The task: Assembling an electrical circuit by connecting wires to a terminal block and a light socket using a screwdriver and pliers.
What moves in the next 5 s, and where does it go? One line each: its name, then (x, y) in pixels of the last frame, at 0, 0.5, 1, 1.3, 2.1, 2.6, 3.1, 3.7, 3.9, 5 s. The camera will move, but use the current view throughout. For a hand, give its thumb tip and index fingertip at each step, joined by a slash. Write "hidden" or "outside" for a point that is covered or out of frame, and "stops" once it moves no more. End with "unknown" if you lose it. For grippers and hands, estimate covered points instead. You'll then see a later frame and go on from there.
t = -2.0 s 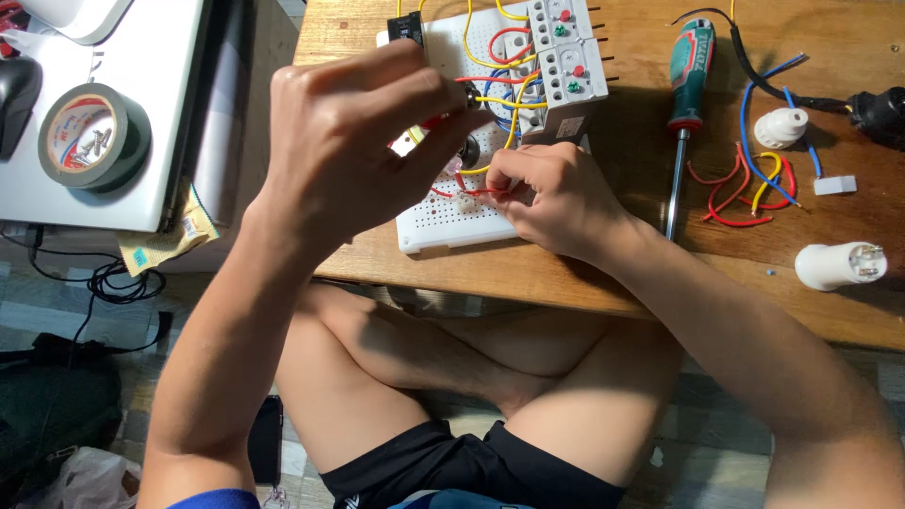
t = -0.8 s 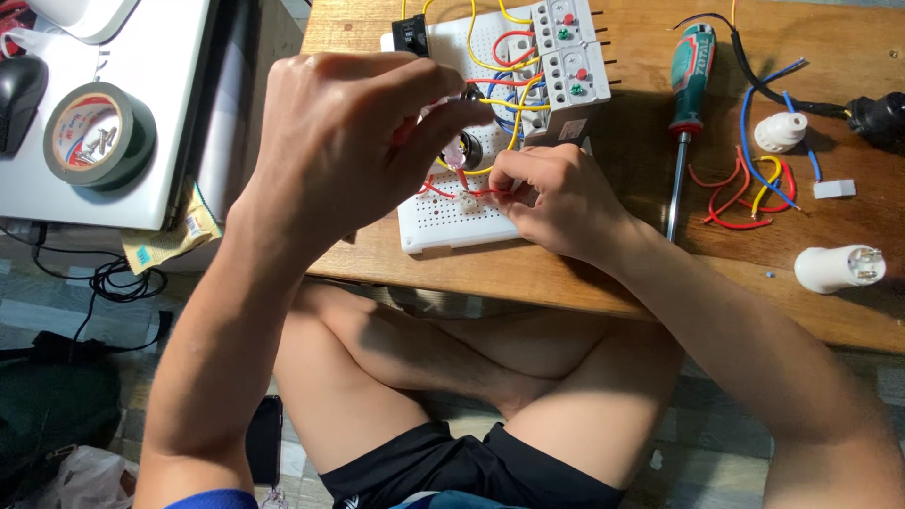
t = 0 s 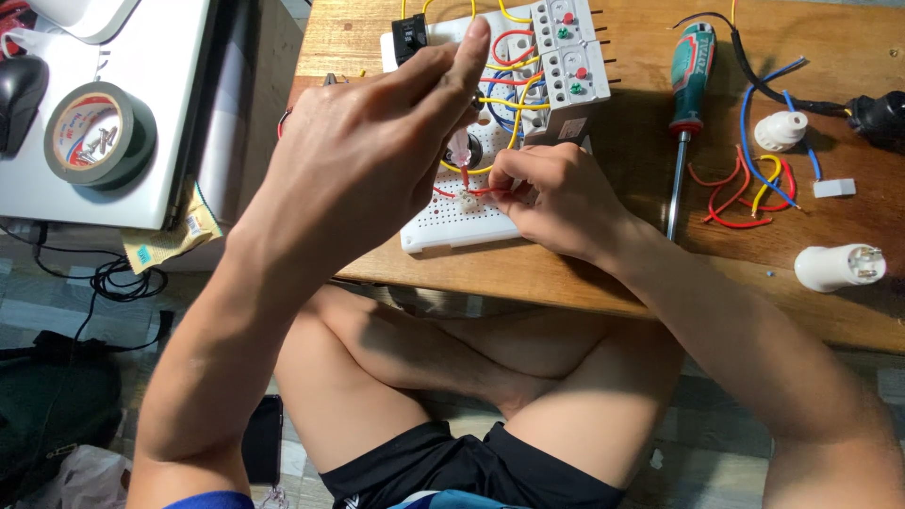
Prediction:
clear tester screwdriver with red cap: (460, 147) (465, 155) (456, 148) (460, 164) (468, 146) (458, 153) (464, 144) (472, 167) (476, 160) (460, 149)
left hand: (445, 117)/(479, 20) (471, 129)/(496, 47) (463, 142)/(471, 98) (482, 141)/(477, 114) (499, 158)/(493, 99) (479, 152)/(472, 110) (497, 151)/(479, 115) (492, 149)/(476, 132) (480, 136)/(482, 124) (455, 128)/(468, 89)
right hand: (490, 195)/(507, 191) (504, 197)/(503, 192) (494, 198)/(507, 194) (500, 196)/(506, 194) (494, 200)/(500, 192) (512, 206)/(506, 202) (513, 202)/(500, 203) (506, 201)/(505, 197) (512, 200)/(503, 201) (500, 205)/(500, 201)

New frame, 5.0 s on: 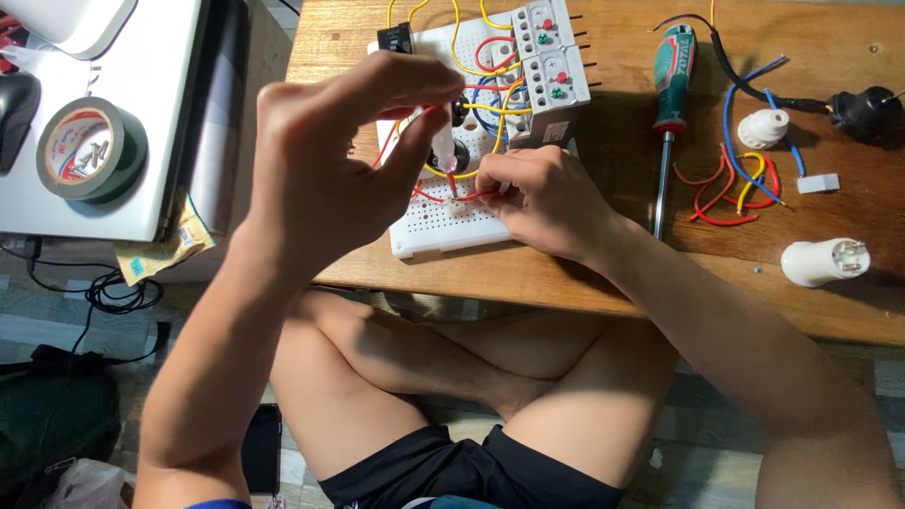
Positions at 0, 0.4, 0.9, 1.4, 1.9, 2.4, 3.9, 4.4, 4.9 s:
clear tester screwdriver with red cap: (443, 146) (445, 153) (441, 151) (444, 161) (449, 161) (459, 154) (449, 162) (449, 169) (464, 162)
left hand: (438, 124)/(448, 84) (458, 125)/(445, 108) (443, 127)/(447, 101) (458, 104)/(428, 122) (477, 140)/(464, 106) (429, 137)/(477, 114) (464, 163)/(466, 128) (464, 170)/(470, 137) (484, 171)/(473, 136)
right hand: (492, 202)/(492, 197) (508, 199)/(496, 198) (507, 192)/(497, 196) (508, 197)/(502, 194) (508, 194)/(503, 198) (509, 199)/(500, 197) (512, 200)/(503, 199) (509, 195)/(501, 196) (517, 194)/(503, 194)

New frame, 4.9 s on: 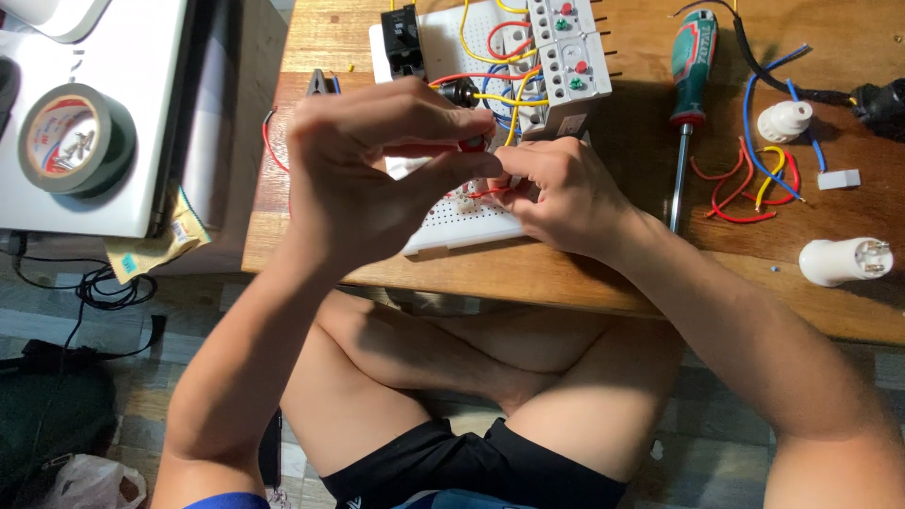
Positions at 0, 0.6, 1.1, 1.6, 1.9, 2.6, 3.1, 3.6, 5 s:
clear tester screwdriver with red cap: (474, 158) (482, 158) (480, 160) (470, 166) (468, 154) (454, 167) (457, 177) (421, 123) (331, 135)
short red wire: (479, 195) (485, 194) (479, 199) (478, 196) (479, 195) (479, 195) (482, 195) (471, 187) (447, 176)
left hand: (494, 168)/(483, 132) (492, 155)/(504, 114) (491, 167)/(505, 123) (469, 179)/(483, 152) (481, 141)/(491, 97) (465, 148)/(470, 123) (472, 165)/(475, 140) (416, 67)/(410, 25) (352, 58)/(335, 73)
right hand: (521, 191)/(507, 191) (519, 199)/(507, 193) (521, 196)/(512, 196) (522, 194)/(504, 194) (521, 195)/(507, 193) (518, 197)/(510, 193) (519, 193)/(507, 193) (490, 192)/(499, 191) (527, 116)/(544, 69)

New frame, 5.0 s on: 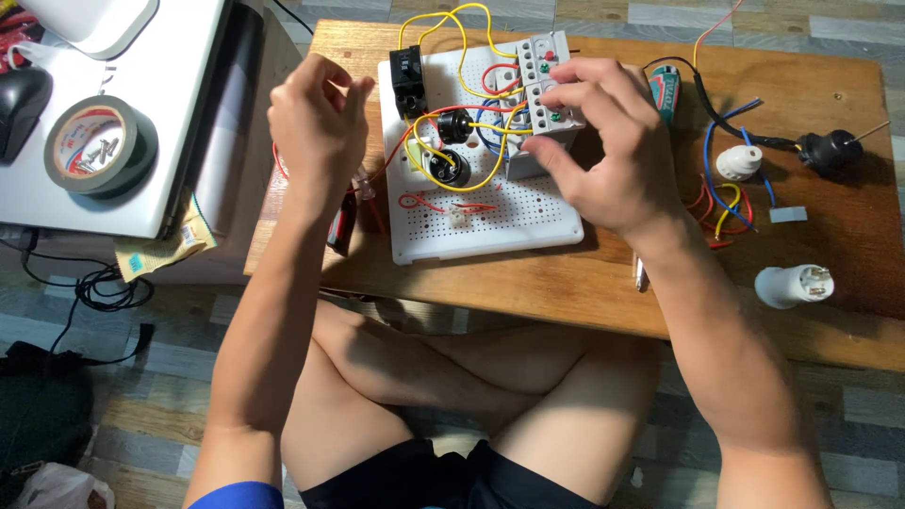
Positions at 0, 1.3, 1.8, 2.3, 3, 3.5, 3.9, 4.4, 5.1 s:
white perforated board with mounted components: (474, 156) (480, 144) (500, 143) stops
black round light socket: (448, 168) (448, 168) (498, 141) (552, 132) (642, 135) (641, 136) (643, 125) hidden hidden
black round light socket: (454, 126) (434, 83) (445, 82) (488, 87) (575, 125) (578, 139) (587, 141) (597, 143) (607, 143)
short red wire: (450, 208) (450, 208) (450, 208) (450, 208) (450, 208) (450, 208) hidden hidden (514, 136)
left hand: (366, 79)/(350, 90) (458, 118)/(448, 95) (481, 106)/(473, 91) (486, 136)/(488, 87) (517, 184)/(533, 113) (518, 190)/(539, 134) (538, 189)/(533, 185) (533, 189)/(536, 187) (533, 160)/(544, 152)
right hand: (526, 143)/(544, 104) (542, 119)/(535, 100) (503, 169)/(523, 128) (561, 155)/(568, 117) (624, 166)/(606, 139) (608, 172)/(587, 124) (609, 154)/(592, 130) (620, 152)/(604, 127) (636, 149)/(607, 128)

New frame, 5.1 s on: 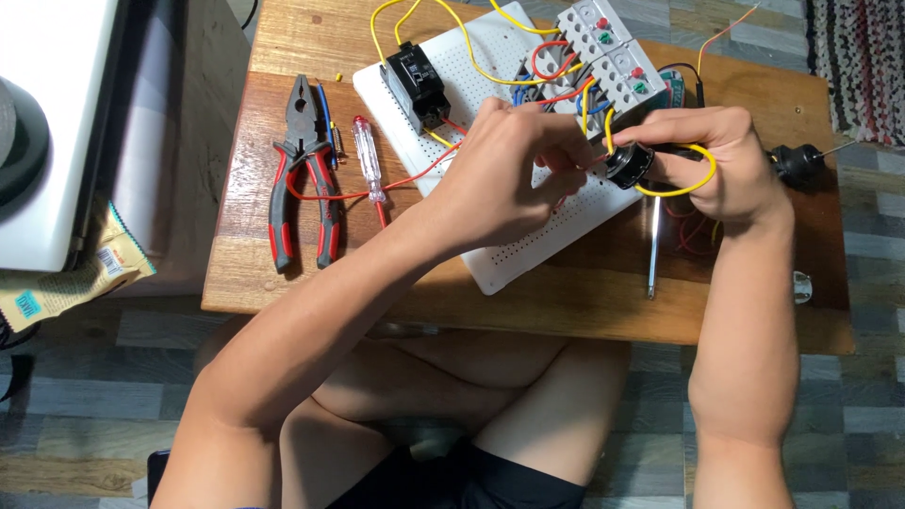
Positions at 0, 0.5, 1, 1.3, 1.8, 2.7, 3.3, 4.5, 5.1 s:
black round light socket: hidden hidden hidden hidden hidden (663, 189) (657, 189) (672, 173) (632, 183)
black round light socket: (628, 164) (630, 163) (627, 167) (627, 166) (615, 166) (602, 159) (601, 160) (606, 171) (602, 165)
short red wire: (583, 165) (574, 164) (577, 162) (578, 161) (581, 160) (559, 170) (561, 177) (541, 198) (541, 198)
left hand: (569, 181)/(586, 176) (563, 154)/(577, 163) (575, 156)/(577, 159) (575, 160)/(580, 161) (586, 163)/(587, 152) (582, 179)/(609, 112) (560, 191)/(595, 102) (596, 199)/(653, 139) (581, 195)/(619, 150)
right hand: (642, 168)/(620, 146) (654, 157)/(621, 144) (645, 160)/(618, 147) (642, 160)/(614, 149) (625, 171)/(612, 161) (623, 148)/(609, 143) (625, 147)/(608, 146) (622, 168)/(616, 155) (637, 234)/(612, 149)

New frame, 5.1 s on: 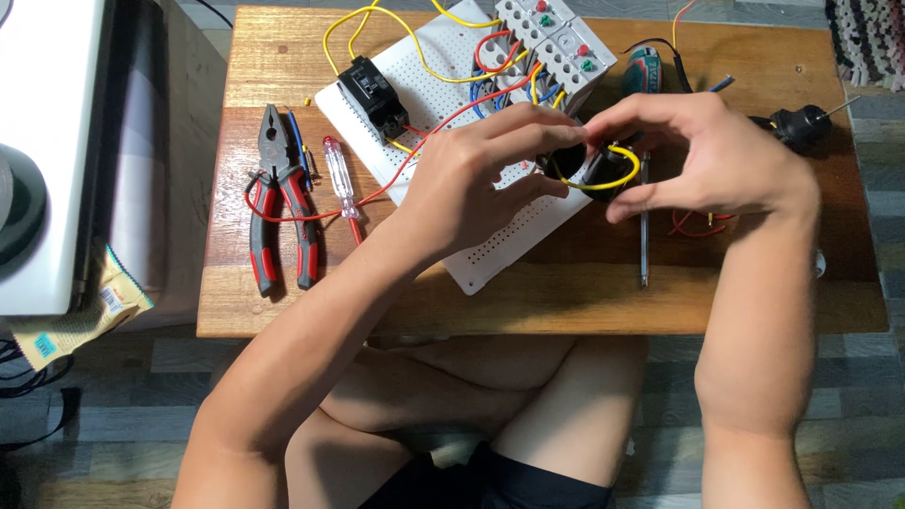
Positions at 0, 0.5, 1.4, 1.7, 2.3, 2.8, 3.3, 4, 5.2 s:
white perforated board with mounted components: (468, 143) (468, 143) (460, 150) (447, 149) stops
black round light socket: (608, 173) (599, 154) (596, 134) (599, 120) (611, 127) (624, 68) (635, 89) hidden (624, 79)
black round light socket: (566, 160) (567, 165) (558, 136) (557, 120) (567, 121) (584, 88) (592, 87) (588, 92) (581, 93)
short red wire: (521, 196) (521, 196) (521, 196) (521, 196) (521, 196) (550, 115) (559, 113) (548, 116) hidden
left hand: (551, 192)/(579, 143) (554, 192)/(582, 144) (382, 121)/(376, 124) (379, 158)/(360, 150) (467, 112)/(479, 108) (531, 132)/(522, 78) (532, 134)/(542, 117) (527, 125)/(549, 76) (538, 117)/(552, 104)
right hand: (623, 223)/(587, 138) (566, 189)/(588, 138) (553, 168)/(594, 146) (545, 132)/(589, 135) (579, 166)/(598, 62) (579, 119)/(594, 62) (583, 114)/(602, 59) (581, 117)/(587, 68) (578, 115)/(571, 73)

